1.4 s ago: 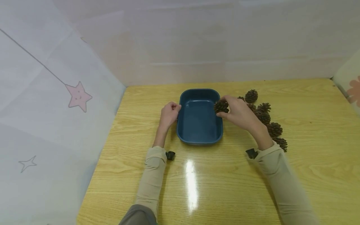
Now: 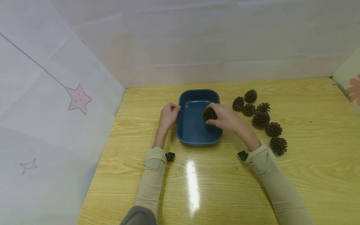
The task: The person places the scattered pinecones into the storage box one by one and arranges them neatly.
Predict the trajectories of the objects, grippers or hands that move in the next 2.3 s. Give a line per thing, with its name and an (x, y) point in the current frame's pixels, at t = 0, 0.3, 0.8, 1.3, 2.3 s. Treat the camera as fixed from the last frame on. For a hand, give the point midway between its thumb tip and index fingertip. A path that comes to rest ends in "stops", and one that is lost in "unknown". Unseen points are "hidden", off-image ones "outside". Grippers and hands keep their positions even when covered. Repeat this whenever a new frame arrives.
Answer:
brown pinecone: (210, 114) (208, 117) (205, 120) (204, 124) (208, 131)
right hand: (202, 116) (200, 118) (197, 122) (197, 126) (208, 113)

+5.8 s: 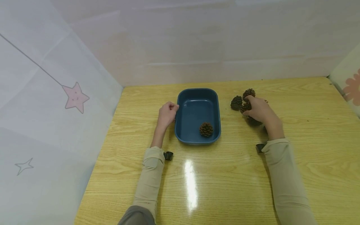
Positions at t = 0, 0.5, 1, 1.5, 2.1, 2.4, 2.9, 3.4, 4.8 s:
small brown pinecone: (246, 108) (246, 108) (247, 107) (247, 105) (247, 104) (248, 103) (247, 102) (246, 101) (241, 101)
right hand: (239, 106) (240, 106) (240, 106) (241, 105) (240, 104) (240, 103) (238, 102) (237, 101) (232, 101)

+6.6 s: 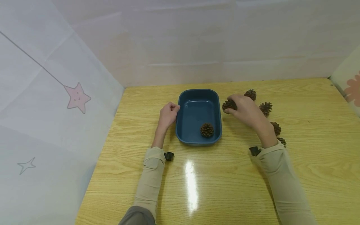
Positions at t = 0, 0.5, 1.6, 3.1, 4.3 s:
small brown pinecone: (229, 106) (226, 105) (217, 110) (211, 115) (211, 120)
right hand: (222, 104) (218, 105) (210, 109) (204, 115) (220, 107)

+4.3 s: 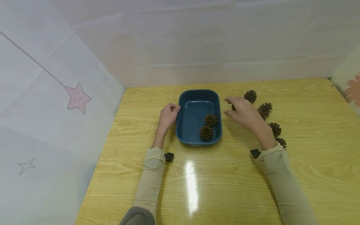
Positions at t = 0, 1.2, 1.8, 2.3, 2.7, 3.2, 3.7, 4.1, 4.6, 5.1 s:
large dark pinecone: hidden (257, 120) (257, 117) (257, 113) (257, 112) (258, 112) (254, 105) (251, 103) (245, 100) (237, 98)
right hand: (220, 107) (247, 119) (247, 118) (247, 113) (246, 112) (248, 112) (244, 105) (241, 103) (235, 100) (228, 97)

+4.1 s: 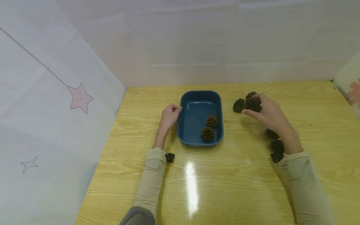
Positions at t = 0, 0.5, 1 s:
large dark pinecone: (253, 104) (247, 101) (239, 99)
right hand: (243, 104) (237, 101) (229, 99)

